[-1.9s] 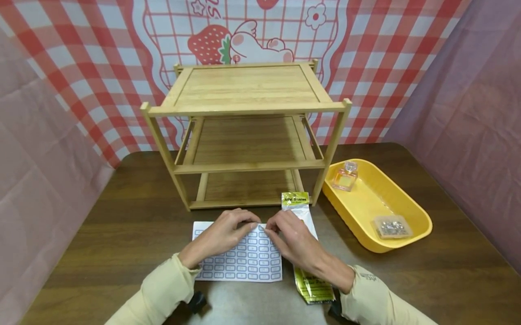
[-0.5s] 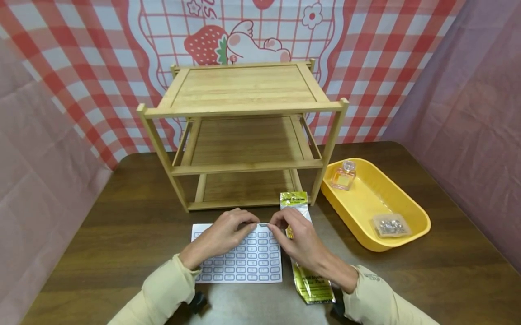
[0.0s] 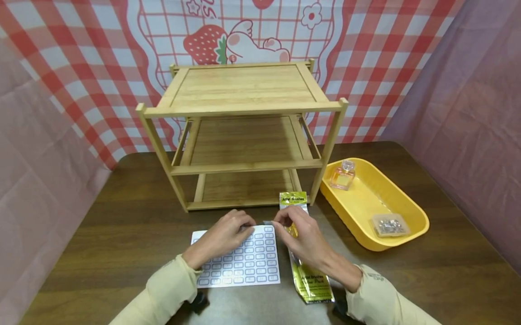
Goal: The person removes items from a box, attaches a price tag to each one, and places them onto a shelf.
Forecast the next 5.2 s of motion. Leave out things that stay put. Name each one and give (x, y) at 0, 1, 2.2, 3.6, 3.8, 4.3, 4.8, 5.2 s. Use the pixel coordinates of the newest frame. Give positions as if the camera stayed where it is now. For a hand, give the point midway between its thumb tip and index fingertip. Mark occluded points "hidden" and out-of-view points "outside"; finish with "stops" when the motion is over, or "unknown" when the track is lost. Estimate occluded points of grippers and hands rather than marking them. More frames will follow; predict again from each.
small white price sticker: (269, 222) (271, 222) (272, 222) (289, 235) (291, 238) (297, 243) (300, 247) (302, 249)
left hand: (261, 228) (259, 229) (273, 222) (289, 234) (291, 236) (296, 241) (300, 245) (301, 245)
right hand: (279, 222) (281, 221) (283, 221) (299, 234) (301, 236) (307, 241) (310, 245) (312, 246)

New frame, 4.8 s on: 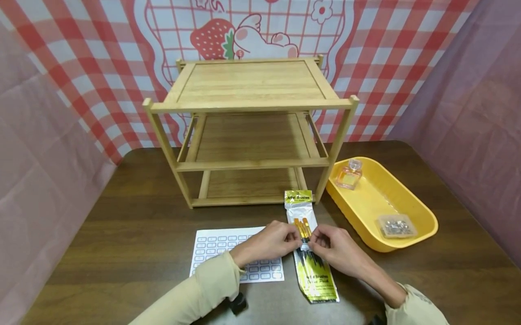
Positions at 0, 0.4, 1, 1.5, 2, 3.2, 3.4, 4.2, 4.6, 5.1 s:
left hand: (305, 244) (306, 245) (305, 246) (305, 246) (304, 247) (295, 227) (294, 225) (293, 225) (296, 222) (301, 217)
right hand: (315, 244) (318, 246) (316, 246) (315, 247) (317, 247) (323, 231) (324, 232) (323, 234) (326, 232) (326, 227)

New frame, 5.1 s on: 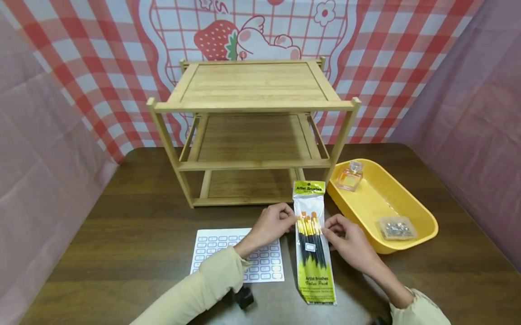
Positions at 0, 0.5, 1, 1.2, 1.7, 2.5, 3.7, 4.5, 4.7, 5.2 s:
pack of artist brushes: (312, 241) (311, 238) (311, 232) (310, 230) (310, 229) (316, 222) (315, 206) (313, 193) (311, 191) (310, 181)
small white price sticker: (310, 247) (310, 246) (308, 241) (308, 239) (307, 238) (313, 232) (311, 218) (308, 207) (307, 205) (304, 196)
left hand: (302, 218) (306, 217) (306, 212) (304, 210) (304, 207) (295, 210) (238, 196) (209, 187) (200, 184) (182, 172)
right hand: (327, 228) (328, 224) (324, 230) (322, 233) (321, 233) (328, 227) (327, 213) (326, 201) (325, 200) (322, 192)

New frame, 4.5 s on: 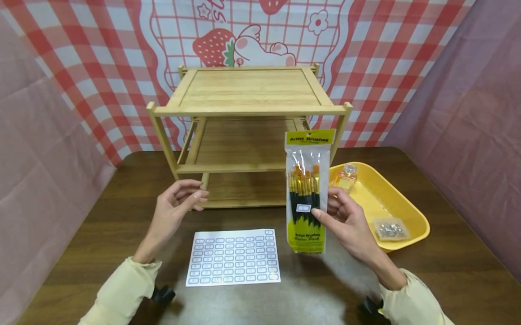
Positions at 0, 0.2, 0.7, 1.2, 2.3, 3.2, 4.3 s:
pack of artist brushes: (308, 194) (306, 191) (305, 182) (303, 176) (299, 166) (299, 146) (291, 92)
small white price sticker: (304, 208) (302, 206) (299, 197) (298, 192) (293, 182) (292, 164) (283, 116)
left hand: (207, 189) (198, 186) (180, 174) (173, 167) (179, 160) (183, 162) (184, 162)
right hand: (320, 202) (319, 201) (317, 193) (315, 187) (311, 177) (310, 160) (301, 112)

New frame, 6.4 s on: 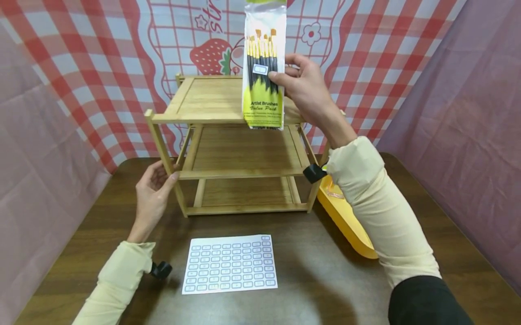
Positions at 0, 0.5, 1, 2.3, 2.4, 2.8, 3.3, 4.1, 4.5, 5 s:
pack of artist brushes: (265, 60) (259, 60) (256, 71) (256, 88) stops
small white price sticker: (260, 70) (256, 69) (253, 76) (252, 91) stops
right hand: (276, 70) (270, 69) (265, 77) (267, 90) (269, 88) (275, 82) (292, 90) (331, 139) (342, 160) (348, 171)

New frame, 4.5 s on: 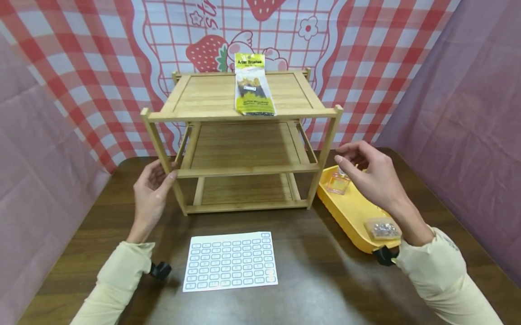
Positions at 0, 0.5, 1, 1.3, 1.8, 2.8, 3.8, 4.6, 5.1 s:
left hand: (178, 167) (170, 172) (187, 188) (206, 192) (231, 196) (268, 203) (289, 204) (305, 202) (315, 201)
right hand: (341, 156) (347, 167) (350, 173) (352, 177) (356, 178) (362, 171) (359, 166) (355, 170) (352, 174)

